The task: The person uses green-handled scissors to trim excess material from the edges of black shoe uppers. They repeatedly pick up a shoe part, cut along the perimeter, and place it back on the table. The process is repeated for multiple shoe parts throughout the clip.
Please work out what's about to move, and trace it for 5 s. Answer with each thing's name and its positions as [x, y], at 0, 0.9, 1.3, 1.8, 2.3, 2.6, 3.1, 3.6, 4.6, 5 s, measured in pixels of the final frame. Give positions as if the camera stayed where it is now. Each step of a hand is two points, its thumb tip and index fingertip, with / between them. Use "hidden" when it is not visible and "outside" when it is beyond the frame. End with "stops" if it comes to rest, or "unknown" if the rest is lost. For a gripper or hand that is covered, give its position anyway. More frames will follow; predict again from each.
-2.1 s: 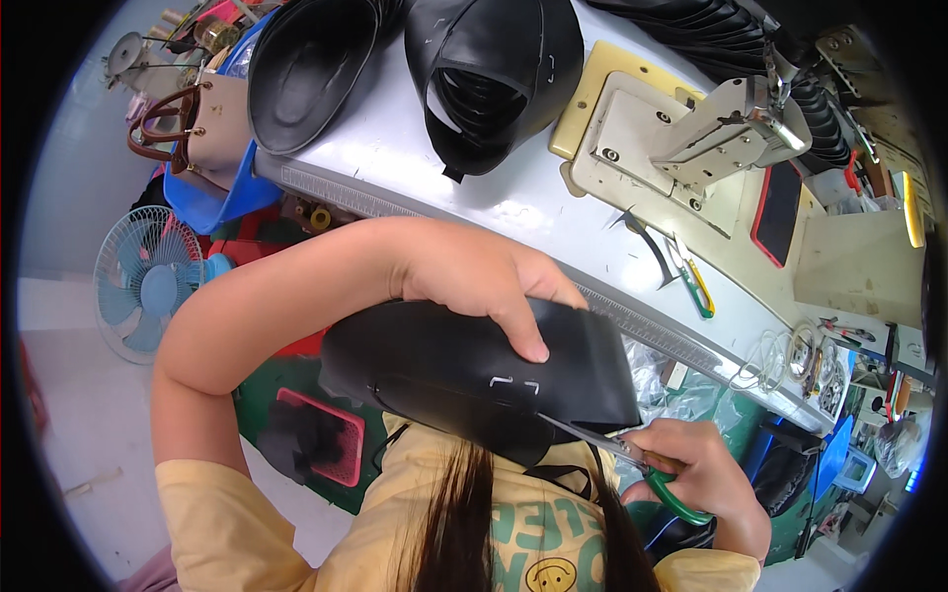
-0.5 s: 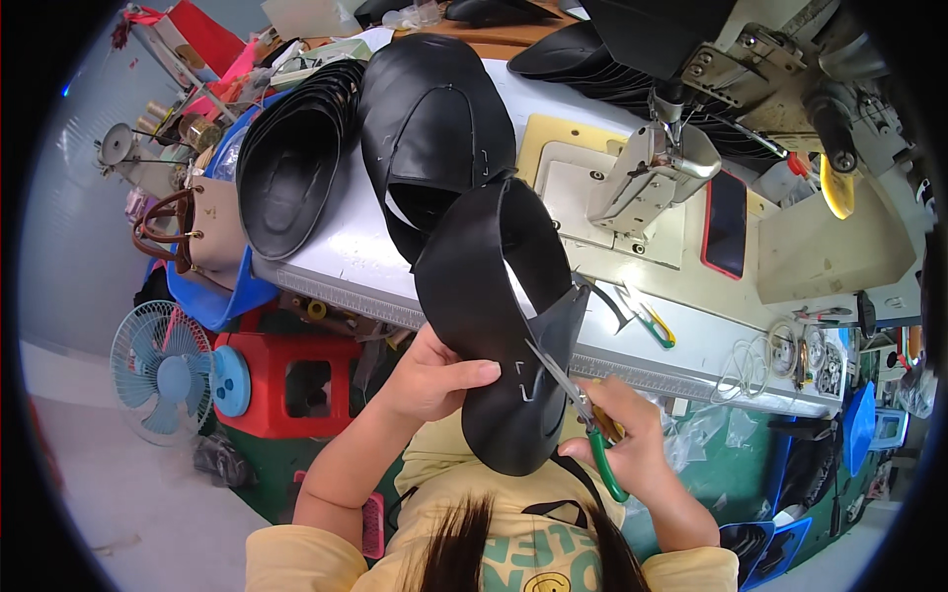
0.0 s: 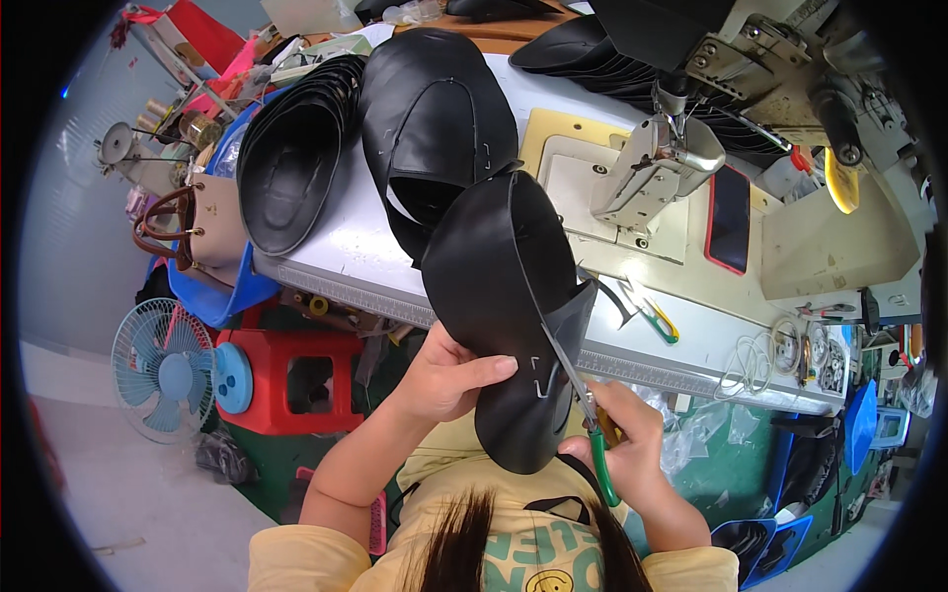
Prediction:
green and yellow handled scissors: [588, 407] [662, 397] [677, 370] [652, 374] [626, 387] [559, 376] [559, 383] [572, 390] [605, 412] [603, 413]
black leather shoe upper: [507, 318] [542, 325] [535, 417] [249, 265] [284, 179] stops
black leather shoe upper: [438, 130] [438, 130] [438, 130] [438, 130] [438, 130] [438, 130] [425, 134] [488, 237] [522, 276] [521, 283]
left hand: [510, 368]/[521, 325] [499, 375]/[527, 343] [453, 370]/[494, 351] [204, 248]/[214, 212] [346, 147]/[334, 130] [370, 174]/[358, 170] [397, 202]/[347, 175] [477, 317]/[485, 290] [522, 311]/[529, 284] [529, 314]/[534, 288]
right hand: [549, 451]/[576, 383] [620, 435]/[638, 376] [650, 396]/[663, 343] [615, 395]/[634, 352] [589, 422]/[608, 370] [537, 421]/[551, 358] [533, 419]/[548, 361] [545, 434]/[563, 369] [579, 450]/[587, 382] [574, 450]/[582, 392]

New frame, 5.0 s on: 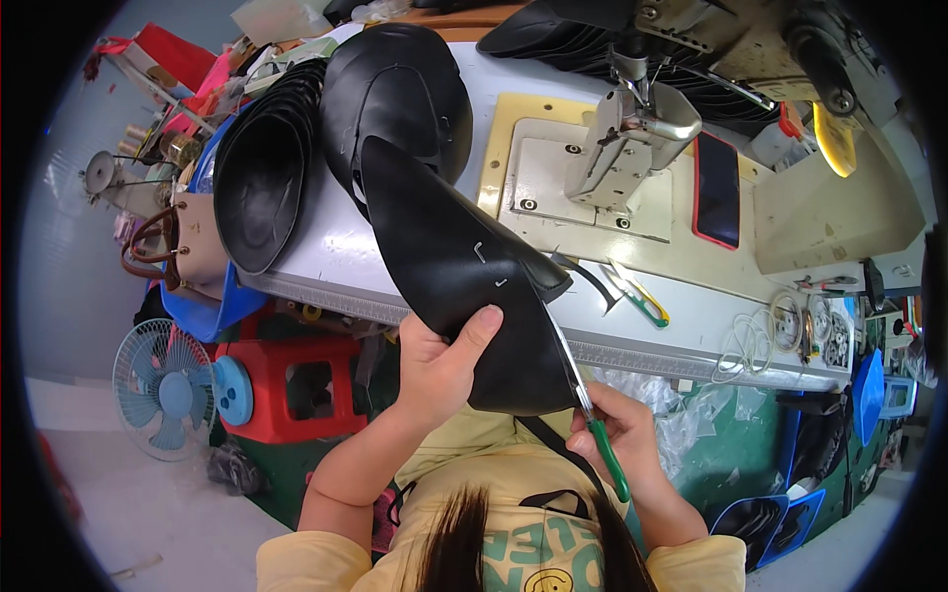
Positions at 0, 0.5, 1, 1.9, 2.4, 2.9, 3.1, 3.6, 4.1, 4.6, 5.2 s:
green and yellow handled scissors: [588, 407] [592, 413] [591, 427] [597, 436] [606, 450] [612, 397] [600, 410] [599, 411] [600, 415] [606, 425] [608, 426]
black leather shoe upper: [467, 281] [475, 289] [466, 299] [496, 369] [445, 444] [546, 359] [542, 350] [515, 387] [513, 397] [500, 388] [500, 346]
left hand: [494, 309]/[498, 281] [508, 346]/[513, 307] [515, 375]/[517, 336] [425, 413]/[461, 375] [485, 437]/[507, 408] [510, 390]/[500, 362] [530, 379]/[514, 363] [537, 357]/[513, 349] [542, 364]/[518, 352] [516, 380]/[517, 353] [434, 324]/[425, 266]
right hand: [558, 447]/[566, 385] [561, 459]/[571, 391] [568, 482]/[563, 414] [593, 464]/[593, 414] [619, 471]/[610, 430] [589, 455]/[610, 361] [575, 471]/[582, 365] [572, 469]/[575, 372] [578, 479]/[570, 391] [580, 485]/[584, 403] [593, 475]/[578, 417]

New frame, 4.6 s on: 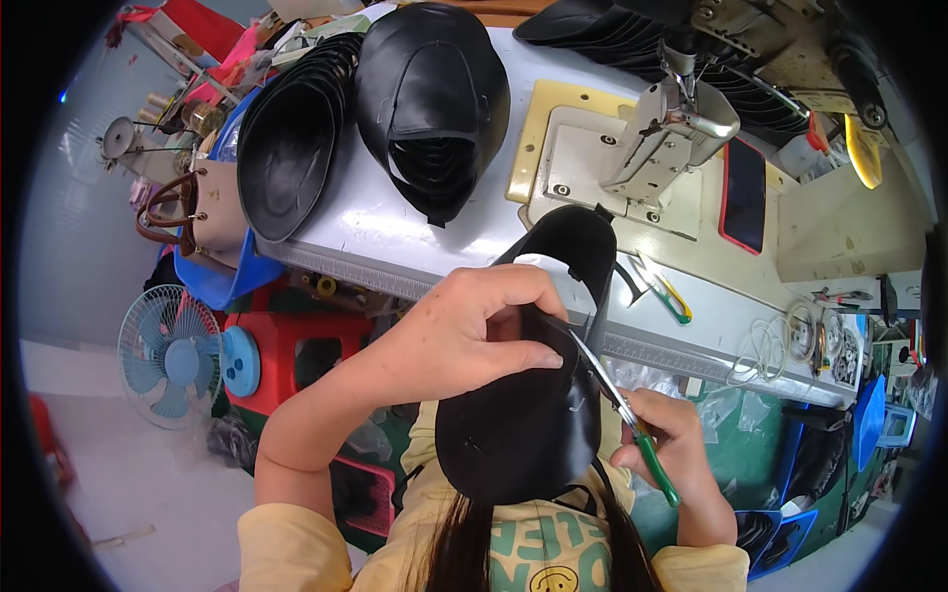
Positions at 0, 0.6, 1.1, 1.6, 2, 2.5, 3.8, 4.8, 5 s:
green and yellow handled scissors: [628, 416] [629, 417] [643, 424] [632, 427] [629, 427] [630, 426] [609, 446] [615, 455] [615, 460]
black leather shoe upper: [526, 370] [525, 329] [490, 333] [484, 329] [491, 329] [494, 321] [486, 353] [476, 390] [480, 390]
left hand: [547, 361]/[550, 333] [462, 301]/[456, 242] [431, 331]/[436, 273] [426, 340]/[432, 288] [428, 348]/[437, 298] [430, 357]/[443, 317] [478, 337]/[510, 317] [500, 365]/[532, 350] [504, 377]/[541, 361]
right hand: [598, 474]/[607, 392] [612, 465]/[599, 406] [620, 474]/[619, 410] [617, 470]/[598, 412] [606, 472]/[603, 413] [621, 472]/[597, 415] [591, 496]/[585, 437] [610, 499]/[588, 456] [604, 505]/[594, 453]

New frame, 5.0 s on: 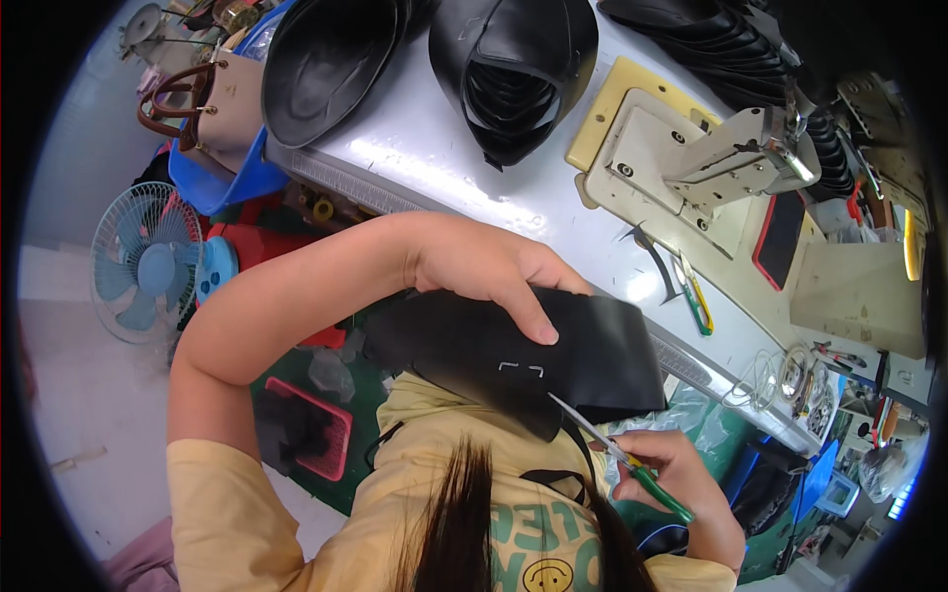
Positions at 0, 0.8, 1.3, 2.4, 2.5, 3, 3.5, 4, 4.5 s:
green and yellow handled scissors: [622, 456] [606, 465] [606, 481] [609, 507] [609, 507] [675, 492] [643, 388] [624, 384] [633, 382]
black leather shoe upper: [515, 360] [478, 387] [489, 406] [500, 437] [500, 437] [532, 389] [647, 294] [624, 282] [637, 278]
left hand: [553, 351]/[583, 341] [545, 388]/[568, 389] [551, 417]/[567, 420] [547, 449]/[559, 454] [547, 448]/[559, 453] [552, 394]/[563, 375] [550, 313]/[576, 261] [556, 317]/[578, 278] [576, 334]/[601, 284]
right hand: [604, 501]/[601, 445] [596, 507]/[601, 456] [598, 520]/[605, 473] [607, 541]/[597, 505] [605, 541]/[597, 506] [647, 525]/[657, 479] [600, 433]/[640, 350] [579, 432]/[611, 347] [581, 421]/[628, 349]

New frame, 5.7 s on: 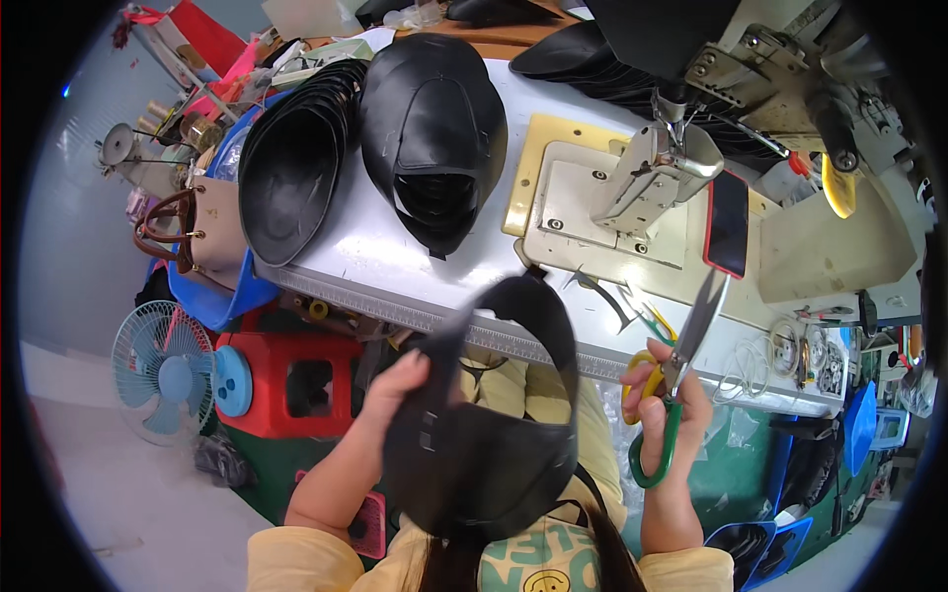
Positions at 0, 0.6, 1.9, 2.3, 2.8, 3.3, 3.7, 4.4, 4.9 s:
green and yellow handled scissors: [671, 377] [623, 383] [580, 395] [593, 403] [596, 413] [599, 411] [602, 420] [596, 433] [605, 454]
black leather shoe upper: [486, 414] [258, 211] [286, 196] stops
black leather shoe upper: [432, 141] [432, 141] [462, 263] [495, 293] [487, 293] [490, 301] [496, 304] [484, 319] [480, 334]
left hand: [420, 345]/[446, 360] [279, 201]/[273, 180] [475, 327]/[478, 287] [515, 347]/[523, 303] [517, 346]/[524, 300] [524, 359]/[529, 314] [531, 379]/[542, 334] [516, 399]/[523, 375] [518, 416]/[526, 400]
right hand: [639, 404]/[652, 348] [591, 406]/[609, 357] [558, 449]/[575, 377] [568, 458]/[585, 386] [570, 465]/[577, 393] [572, 454]/[585, 395] [573, 467]/[579, 405] [570, 479]/[579, 420] [589, 502]/[575, 445]

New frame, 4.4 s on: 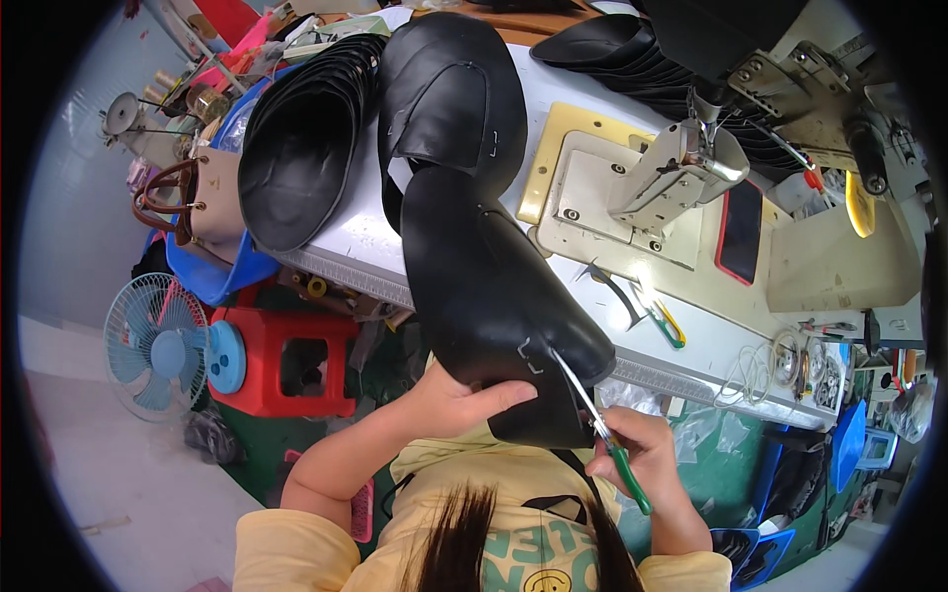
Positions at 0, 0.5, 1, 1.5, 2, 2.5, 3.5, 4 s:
green and yellow handled scissors: [604, 431] [613, 453] [606, 453] [603, 451] [633, 469] [709, 427] [625, 415] [624, 418]
black leather shoe upper: [504, 308] [494, 322] [493, 316] [516, 406] [501, 443] [544, 374] [587, 368] [566, 382]
left hand: [528, 393]/[537, 368] [529, 410]/[539, 395] [532, 412]/[541, 396] [531, 403]/[574, 389] [538, 447]/[545, 428] [524, 397]/[527, 378] [591, 353]/[581, 348] [580, 365]/[569, 353]
right hand: [576, 477]/[587, 417] [595, 501]/[583, 443] [579, 497]/[591, 442] [610, 474]/[615, 434] [643, 487]/[646, 451] [685, 458]/[709, 401] [600, 458]/[595, 377] [605, 470]/[599, 397]

